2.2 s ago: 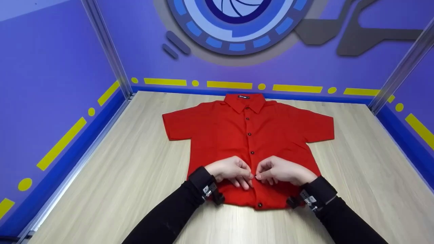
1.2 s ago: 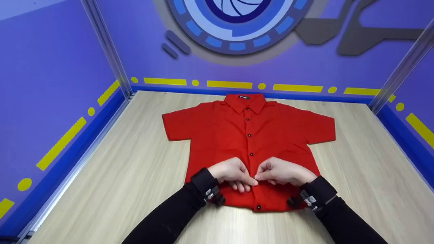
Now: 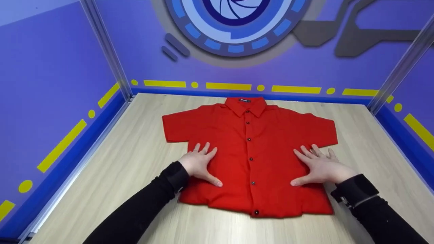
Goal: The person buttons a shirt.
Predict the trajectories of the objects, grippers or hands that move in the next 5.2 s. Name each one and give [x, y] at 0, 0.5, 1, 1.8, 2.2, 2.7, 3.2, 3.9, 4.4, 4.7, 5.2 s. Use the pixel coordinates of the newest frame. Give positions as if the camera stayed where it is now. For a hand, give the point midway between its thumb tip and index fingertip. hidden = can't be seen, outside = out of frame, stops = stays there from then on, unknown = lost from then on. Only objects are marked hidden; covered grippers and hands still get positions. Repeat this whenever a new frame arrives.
red short-sleeved shirt: [250, 152] [250, 154] [251, 158] [250, 159] [249, 159] [250, 159] [250, 164] stops
left hand: [221, 166] [198, 147] [238, 154] [265, 196] [268, 204] [226, 170] [216, 174] [214, 154] [212, 151] [209, 152] [206, 157]
right hand: [295, 167] [298, 153] [273, 145] [245, 147] [244, 149] [265, 156] [278, 175] [291, 157] [290, 153] [296, 155] [294, 165]

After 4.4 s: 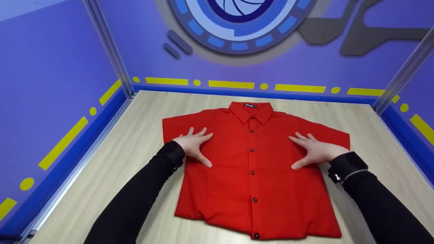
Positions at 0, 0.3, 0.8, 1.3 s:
red short-sleeved shirt: [252, 165] [253, 165] [253, 163] [255, 156]
right hand: [293, 153] [299, 155] [297, 165] [297, 158]

